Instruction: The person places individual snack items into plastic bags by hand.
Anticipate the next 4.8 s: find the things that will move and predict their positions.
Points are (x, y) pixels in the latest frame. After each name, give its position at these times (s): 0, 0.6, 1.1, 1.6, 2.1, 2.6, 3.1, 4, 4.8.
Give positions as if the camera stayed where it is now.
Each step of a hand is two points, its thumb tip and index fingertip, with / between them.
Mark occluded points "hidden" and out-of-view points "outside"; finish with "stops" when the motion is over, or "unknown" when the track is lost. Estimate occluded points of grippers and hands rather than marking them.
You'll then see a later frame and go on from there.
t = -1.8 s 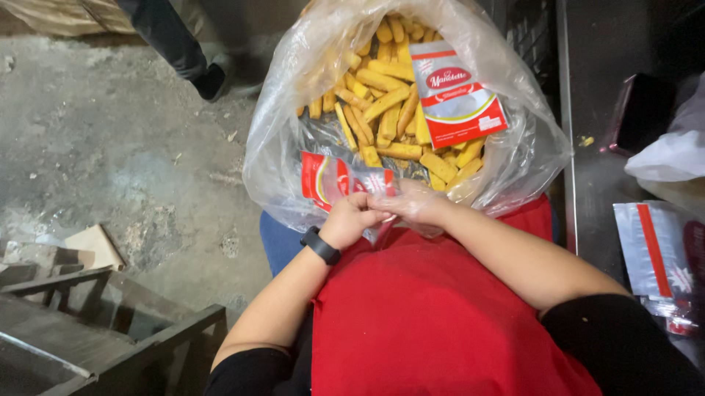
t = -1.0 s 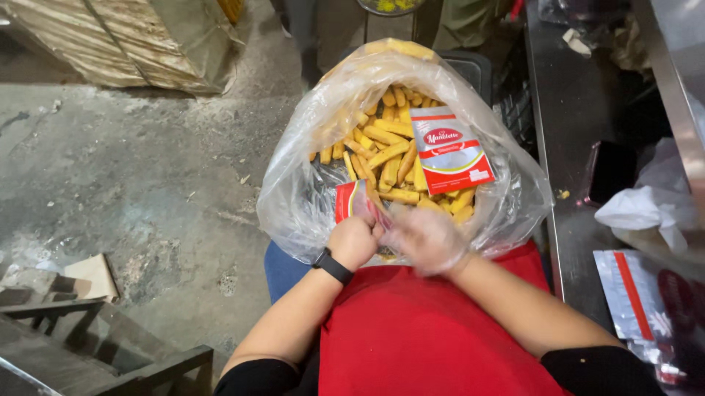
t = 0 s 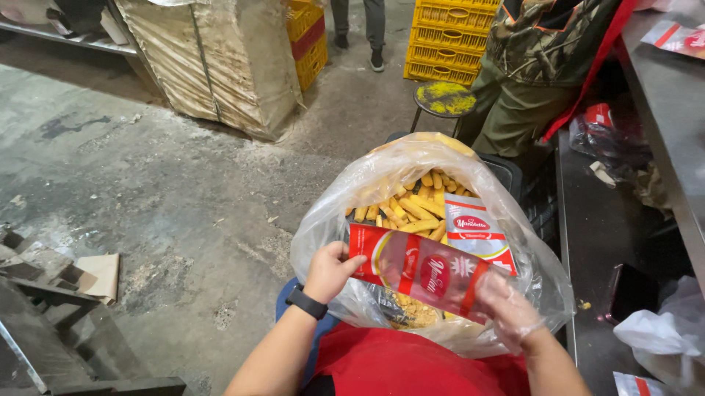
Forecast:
red and clear Manolette pouch: (419, 270) (432, 277) (432, 249) (335, 229) (309, 268) (311, 272) (308, 272) (316, 269) (318, 268)
first bunch of yellow snack sticks: hidden hidden hidden hidden hidden (405, 226) (390, 230) (398, 237) (415, 294)
left hand: (364, 257)/(352, 259) (360, 262)/(356, 267) (350, 243)/(354, 242) (360, 256)/(365, 245) (326, 280)/(327, 270) (329, 284)/(332, 276) (328, 284)/(329, 275) (332, 279)/(334, 269) (335, 277)/(336, 267)
right hand: (479, 288)/(466, 273) (516, 278)/(492, 274) (510, 258)/(480, 244) (401, 275)/(382, 264) (416, 271)/(391, 253) (405, 236)/(413, 230) (392, 247)/(407, 235) (401, 252)/(412, 241) (421, 316)/(429, 282)

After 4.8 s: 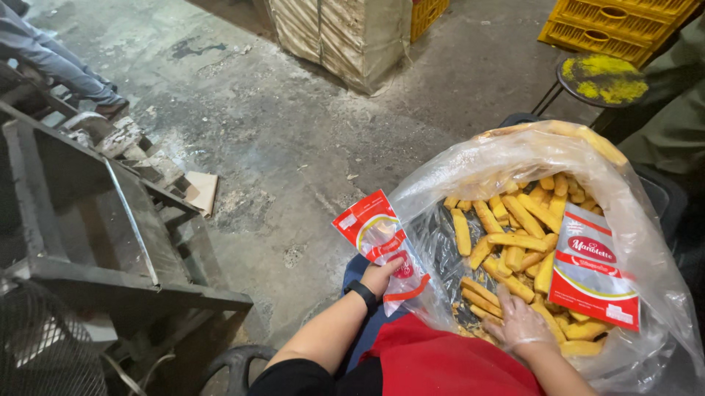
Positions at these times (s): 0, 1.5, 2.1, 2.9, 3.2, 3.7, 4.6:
red and clear Manolette pouch: (382, 247) (441, 228) (466, 239) (483, 254) (475, 246) (483, 254) (495, 267)
first bunch of yellow snack sticks: (483, 299) (491, 290) (457, 229) (466, 232) (462, 231) (472, 239) (476, 247)
left hand: (398, 260)/(401, 251) (474, 259)/(480, 250) (497, 294)/(508, 279) (463, 253)/(475, 234) (451, 244)/(471, 226) (470, 264)/(479, 233) (484, 273)/(493, 240)
right hand: (485, 324)/(501, 290) (505, 326)/(511, 280) (512, 313)/(507, 289) (517, 323)/(503, 287) (510, 328)/(514, 299) (506, 330)/(510, 288) (519, 342)/(513, 295)

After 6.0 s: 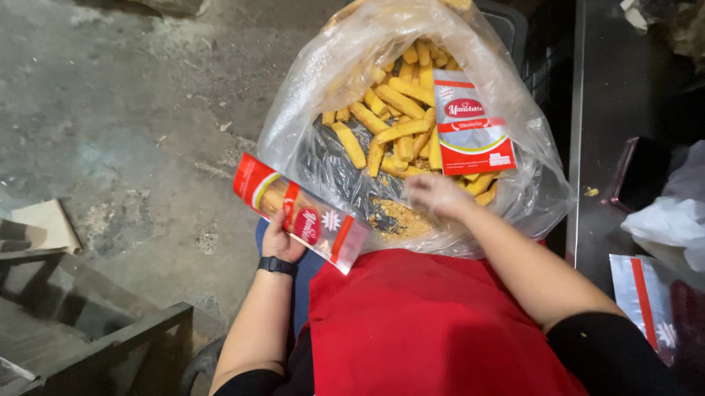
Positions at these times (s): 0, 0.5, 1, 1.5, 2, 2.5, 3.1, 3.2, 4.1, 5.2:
red and clear Manolette pouch: (297, 212) (307, 212) (307, 212) (308, 209) stops
first bunch of yellow snack sticks: (278, 201) (291, 197) (290, 199) (292, 195) stops
second bunch of yellow snack sticks: hidden hidden (411, 124) (406, 142) (417, 173) (403, 168) stops
left hand: (279, 209)/(292, 195) (291, 208)/(301, 193) (290, 210)/(304, 196) (291, 205)/(302, 191) (293, 204)/(303, 189) (291, 206)/(302, 190) (291, 205)/(301, 191) (290, 205)/(301, 191) (291, 206)/(302, 190) (295, 207)/(306, 191)
right hand: (409, 195)/(408, 189) (371, 148)/(385, 116) (412, 135)/(415, 115) (408, 164)/(417, 139) (424, 191)/(437, 171) (403, 184)/(409, 165) (402, 186)/(409, 172) (404, 184)/(411, 174) (406, 186)/(419, 174) (408, 184)/(420, 184)

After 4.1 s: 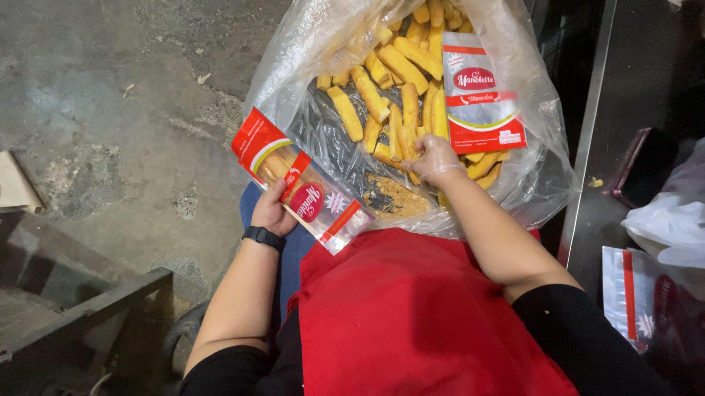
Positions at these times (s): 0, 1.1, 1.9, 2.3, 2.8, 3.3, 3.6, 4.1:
red and clear Manolette pouch: (300, 179) (303, 180) (306, 178) (304, 180) (265, 140) (313, 138) (336, 147) (337, 165)
first bunch of yellow snack sticks: (281, 166) (285, 166) (287, 162) (283, 161) (230, 143) (270, 127) (292, 135) (286, 148)
second bunch of yellow snack sticks: (404, 140) (407, 140) (416, 154) (412, 159) (387, 155) (390, 169) (423, 171) (408, 185)
left hand: (281, 179)/(294, 162) (285, 181)/(298, 163) (287, 176)/(299, 159) (285, 175)/(297, 159) (239, 145)/(256, 124) (276, 140)/(281, 114) (300, 157)/(304, 124) (297, 168)/(296, 124)
right hand: (405, 166)/(421, 153) (408, 164)/(420, 164) (432, 157)/(431, 146) (403, 188)/(430, 145) (399, 192)/(410, 151) (416, 197)/(417, 153) (436, 193)/(445, 160) (439, 204)/(438, 185)

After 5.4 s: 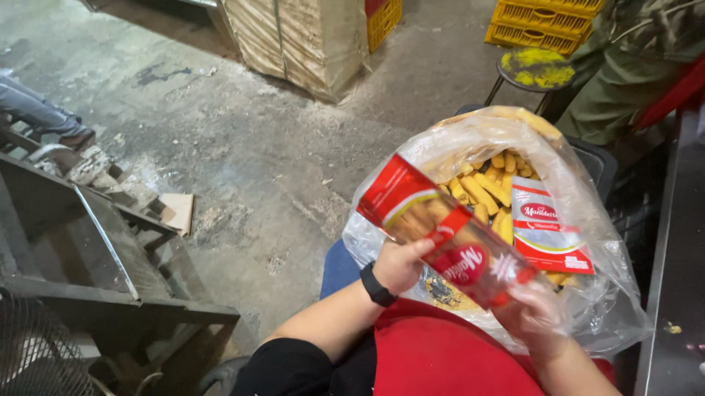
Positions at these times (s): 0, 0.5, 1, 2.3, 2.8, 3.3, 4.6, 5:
red and clear Manolette pouch: (454, 242) (450, 236) (467, 225) (438, 272) (436, 273) (448, 279) stops
first bunch of yellow snack sticks: (421, 218) (421, 214) (436, 209) hidden hidden hidden hidden hidden
second bunch of yellow snack sticks: (463, 244) (450, 231) (464, 222) hidden hidden hidden hidden hidden
left hand: (429, 242)/(431, 209) (432, 236)/(434, 208) (433, 236)/(427, 208) (419, 239)/(427, 241) (424, 246)/(424, 243) (436, 264)/(435, 254) (447, 275)/(450, 265) (446, 277)/(443, 270)
right hand: (514, 281)/(492, 245) (503, 289)/(485, 251) (513, 273)/(502, 235) (480, 295)/(475, 283) (487, 303)/(492, 296) (492, 307)/(490, 290) (480, 298)/(478, 291) (470, 296)/(466, 290)

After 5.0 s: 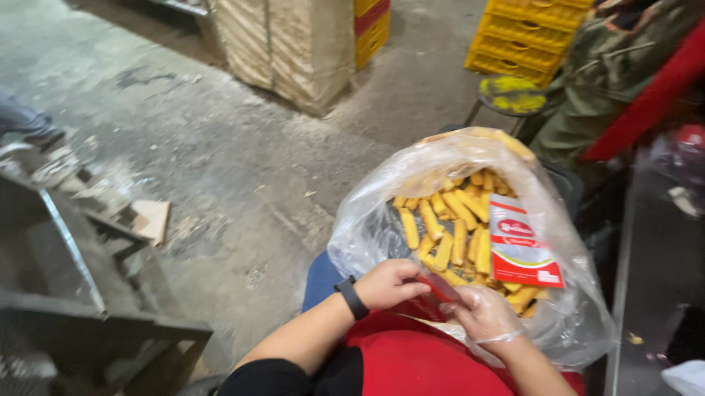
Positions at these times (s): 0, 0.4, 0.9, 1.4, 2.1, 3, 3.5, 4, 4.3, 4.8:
red and clear Manolette pouch: (430, 295) (429, 298) (435, 302) (419, 285) outside hidden hidden hidden hidden hidden
red and silver Manolette pouch: (521, 242) (521, 242) (521, 242) (521, 242) (521, 242) (521, 242) (521, 242) (521, 242) (501, 235) (498, 221)
left hand: (425, 290)/(423, 283) (430, 293)/(427, 289) (428, 289)/(433, 288) (384, 248)/(389, 246) (410, 319)/(431, 278) (476, 377)/(495, 392) (426, 348)/(464, 300) (415, 334)/(445, 275) (411, 332)/(435, 288) (381, 296)/(387, 284)
right hand: (448, 309)/(445, 303) (446, 305)/(441, 296) (432, 301)/(430, 290) (443, 306)/(448, 307) outside (567, 281)/(584, 277) (594, 232)/(576, 225) (493, 283)/(500, 241) (494, 285)/(504, 260) (538, 254)/(530, 241)

